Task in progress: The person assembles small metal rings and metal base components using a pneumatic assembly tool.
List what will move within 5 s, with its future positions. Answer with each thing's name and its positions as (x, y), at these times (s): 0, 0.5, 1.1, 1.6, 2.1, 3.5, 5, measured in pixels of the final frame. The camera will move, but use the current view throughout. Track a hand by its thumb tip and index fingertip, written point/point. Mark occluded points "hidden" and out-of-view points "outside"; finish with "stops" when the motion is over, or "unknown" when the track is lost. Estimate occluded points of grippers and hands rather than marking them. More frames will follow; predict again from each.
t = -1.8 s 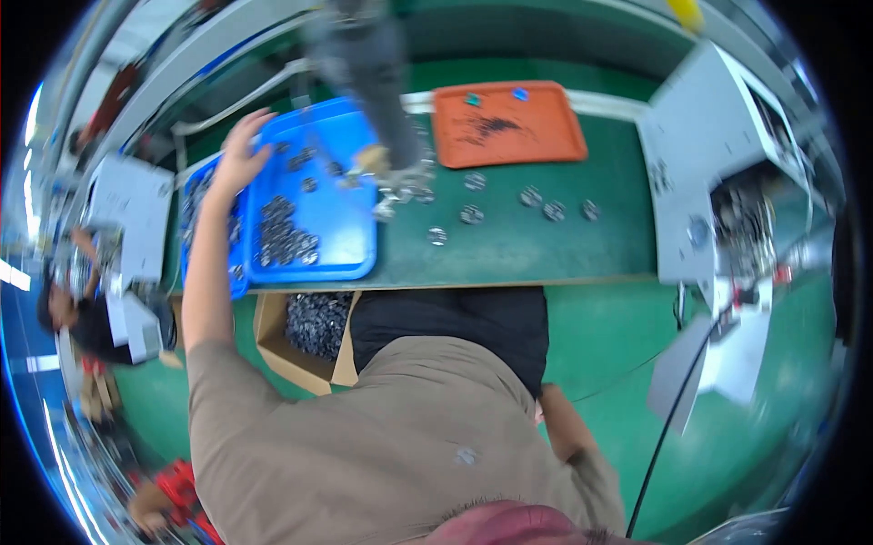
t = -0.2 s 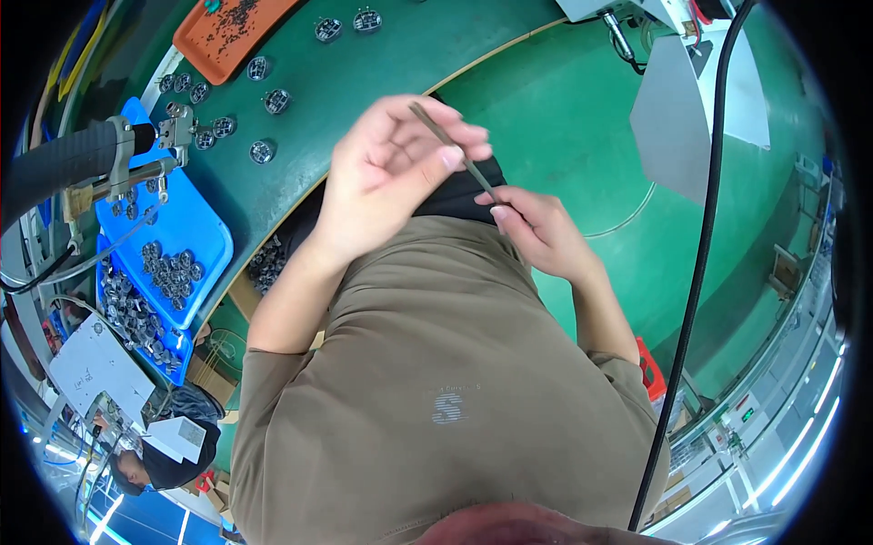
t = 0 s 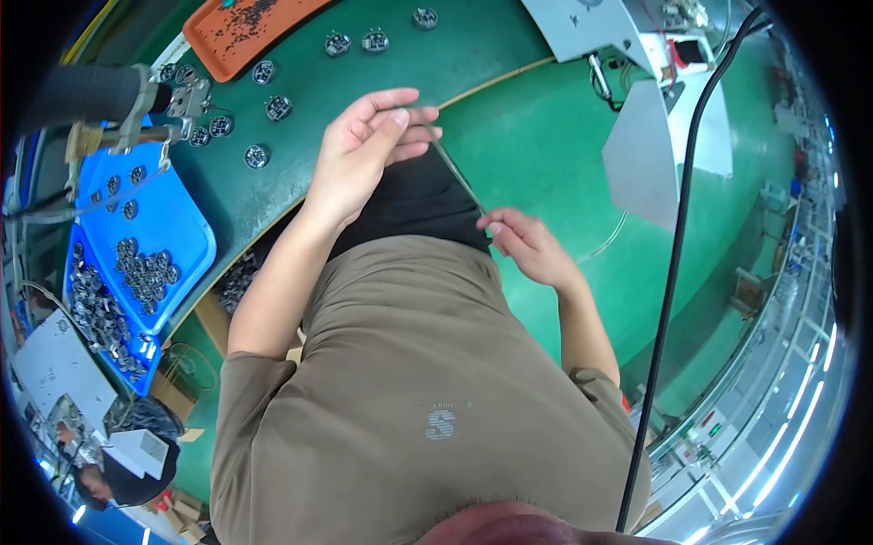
clear plastic tube: (461, 181) (837, 302) (613, 263) hidden hidden (476, 209) (460, 166)
left hand: (408, 117)/(416, 94) (377, 232)/(383, 206) (352, 232)/(353, 206) (389, 252)/(394, 223) (390, 252)/(396, 229) (450, 175)/(443, 80) (433, 174)/(436, 157)
right hand: (497, 223)/(485, 224) (644, 200)/(634, 174) (716, 235)/(696, 197) (587, 151)/(580, 146) (506, 163)/(507, 159) (502, 253)/(499, 244) (480, 189)/(478, 161)

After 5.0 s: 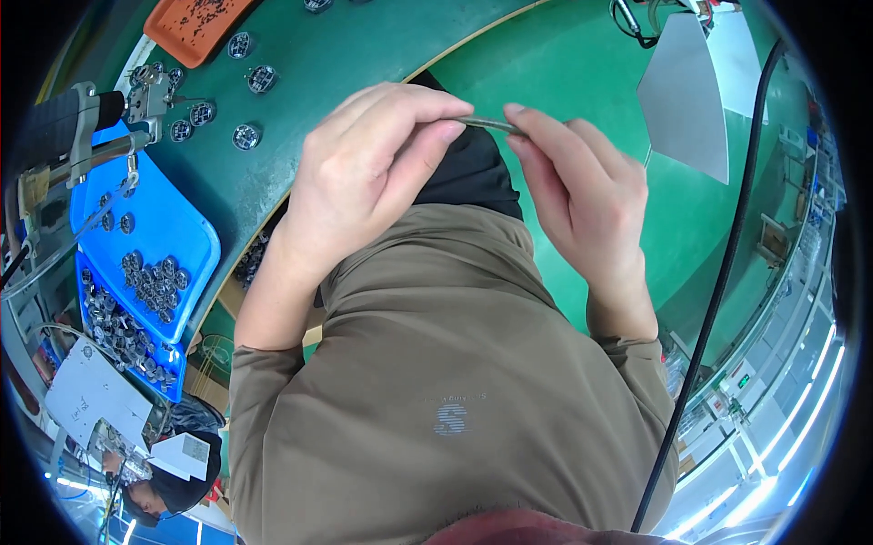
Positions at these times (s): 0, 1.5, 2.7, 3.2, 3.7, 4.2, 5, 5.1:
clear plastic tube: (488, 124) (498, 258) (745, 129) (668, 66) hidden hidden hidden hidden
left hand: (457, 135)/(458, 115) (467, 274)/(476, 252) (382, 217)/(381, 189) (414, 234)/(402, 211) (398, 218)/(393, 201) (422, 227)/(417, 208) (452, 244)/(440, 230) (438, 246)/(426, 227)
right hand: (514, 149)/(510, 117) (507, 268)/(507, 244) (715, 143)/(690, 137) (637, 101)/(624, 90) (594, 91)/(589, 91) (614, 107)/(610, 106) unknown

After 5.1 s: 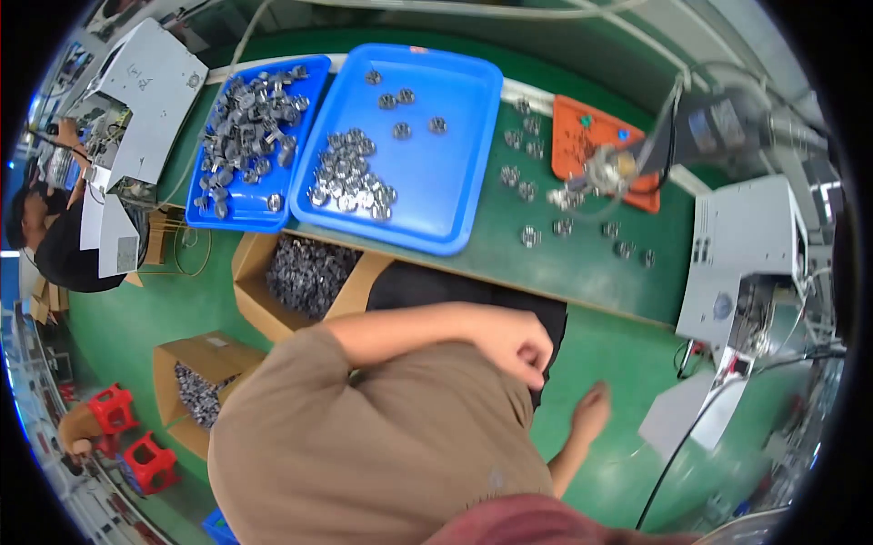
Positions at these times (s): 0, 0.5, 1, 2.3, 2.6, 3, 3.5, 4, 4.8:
clear plastic tube: hidden (576, 450) hidden (612, 393) (586, 415) (582, 420) (574, 400) (647, 419) (602, 377)
left hand: (536, 388)/(532, 375) (524, 403)/(527, 391) (530, 401)/(529, 390) (588, 323)/(598, 321) (554, 315)/(564, 317) (565, 326)/(576, 321) (566, 333)/(569, 311) (530, 230)/(518, 179) (560, 230)/(566, 207)
right hand: (609, 392)/(614, 388) (569, 419)/(571, 419) (608, 416)/(610, 411) (599, 451)/(609, 429) (588, 458)/(589, 449) (577, 455)/(575, 454) (572, 443)/(571, 443) (604, 363)/(610, 354) (608, 224)/(605, 207)

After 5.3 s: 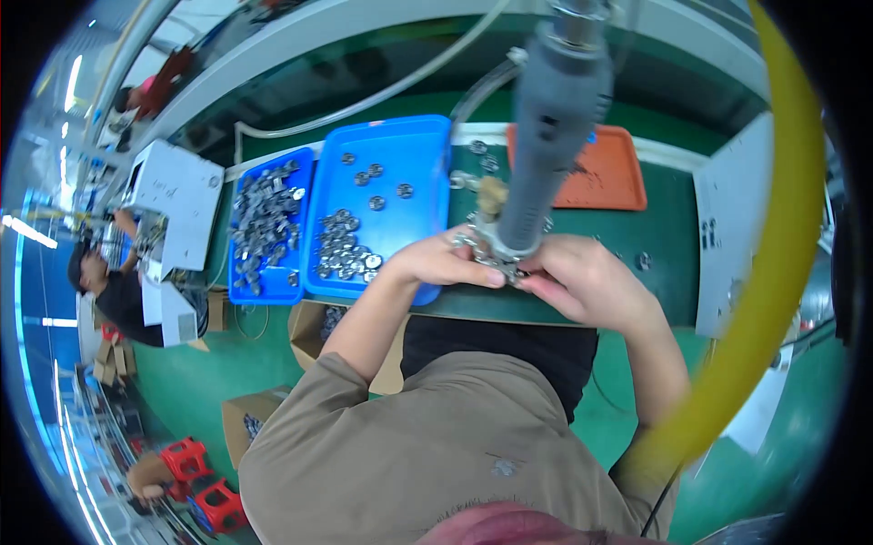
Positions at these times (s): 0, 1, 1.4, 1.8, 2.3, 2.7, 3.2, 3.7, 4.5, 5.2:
gray pneumatic screwdriver: (552, 129) (610, 148) (509, 121) (495, 130) (483, 129) (449, 128) (368, 144) (381, 148) stops
small metal tube fitting: (517, 277) (526, 268) (521, 236) (522, 238) (519, 240) (507, 249) (487, 277) (488, 276) (488, 270) (489, 268)
left hand: (497, 280)/(512, 256) (512, 279)/(528, 261) (506, 245)/(519, 220) (501, 245)/(515, 221) (492, 245)/(501, 218) (481, 252)/(491, 229) (446, 282)/(475, 263) stops
right hand: (529, 290)/(529, 273) (526, 285)/(537, 262) (539, 244)/(546, 224) (528, 248)/(538, 230) (521, 251)/(531, 229) (510, 262)/(524, 251) (486, 289)/(509, 274) (483, 289)/(506, 273) (490, 281)/(506, 264) (487, 281)/(505, 264)

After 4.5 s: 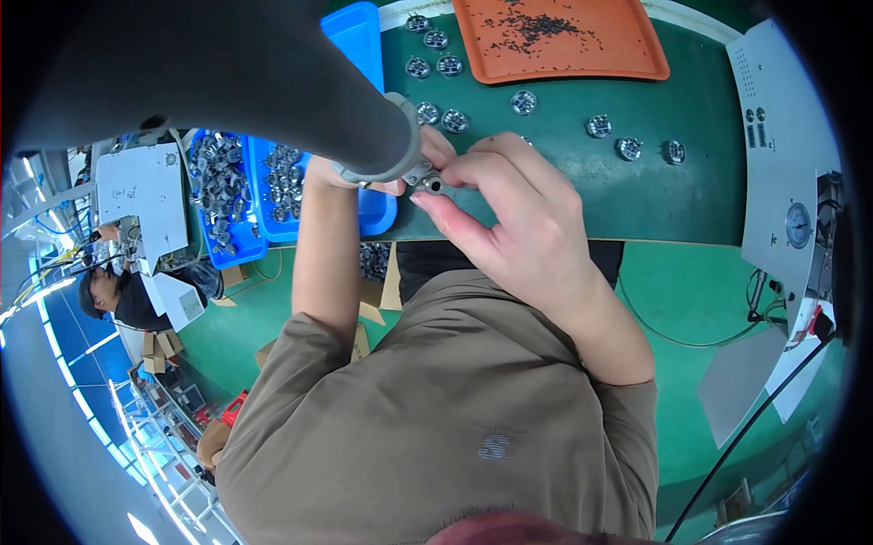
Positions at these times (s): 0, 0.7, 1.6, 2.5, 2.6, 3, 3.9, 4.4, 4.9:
gray pneumatic screwdriver: (225, 75) (226, 74) (296, 73) (306, 64) (311, 65) (323, 65) (364, 46) (313, 56) (321, 53)
small metal tube fitting: (432, 184) (432, 181) (444, 183) (444, 176) (447, 175) (445, 178) (460, 179) (438, 166) (436, 170)
left hand: (387, 205)/(436, 164) (390, 211)/(433, 165) (411, 204)/(444, 160) (415, 188)/(440, 153) (414, 188)/(443, 154) (418, 188)/(441, 156) (431, 187)/(447, 149) (425, 182)/(441, 144) (425, 183)/(440, 144)
right hand: (442, 198)/(455, 173) (436, 200)/(451, 174) (448, 198)/(457, 170) (441, 192)/(457, 167) (447, 187)/(461, 161) (449, 188)/(451, 169) (457, 188)/(463, 168) (453, 177)/(457, 160) (459, 177)/(458, 159)

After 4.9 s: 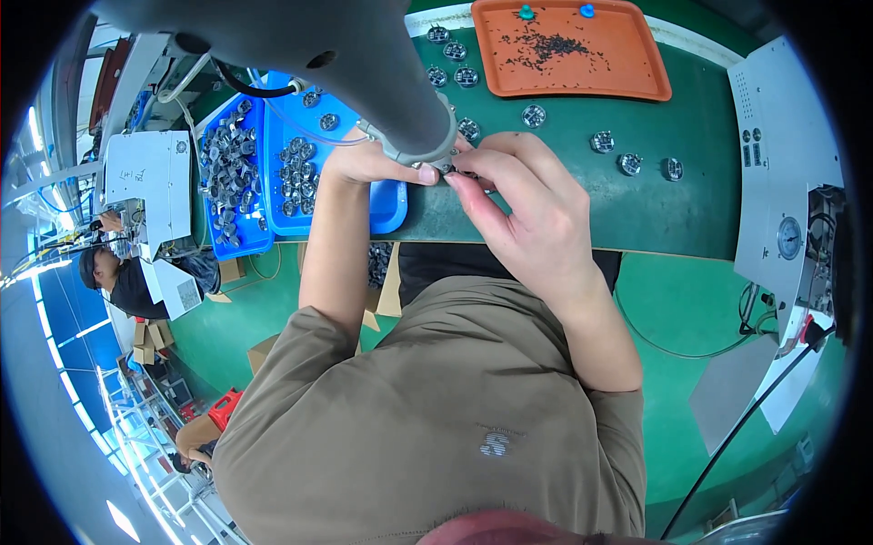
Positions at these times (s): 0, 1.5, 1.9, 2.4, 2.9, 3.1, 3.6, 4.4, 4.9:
gray pneumatic screwdriver: (348, 54) (280, 66) (385, 60) (491, 44) (509, 33) (512, 23) (516, 15) outside (513, 1)
small metal tube fitting: (450, 170) (513, 196) (471, 167) (493, 158) (494, 156) (497, 151) (495, 150) (504, 154) (494, 152)
left hand: (437, 184)/(452, 150) (404, 190)/(449, 172) (439, 180)/(465, 143) (476, 161)/(470, 128) (482, 158)/(484, 125) (483, 156)/(486, 119) (484, 158)/(484, 120) (485, 173)/(495, 142) (475, 163)/(479, 132)
right hand: (471, 179)/(471, 161) (515, 214)/(538, 199) (489, 180)/(481, 161) (511, 165)/(502, 148) (517, 161)/(509, 150) (517, 158)/(515, 151) (509, 155)/(517, 141) (509, 165)/(528, 152) (495, 160)/(516, 146)

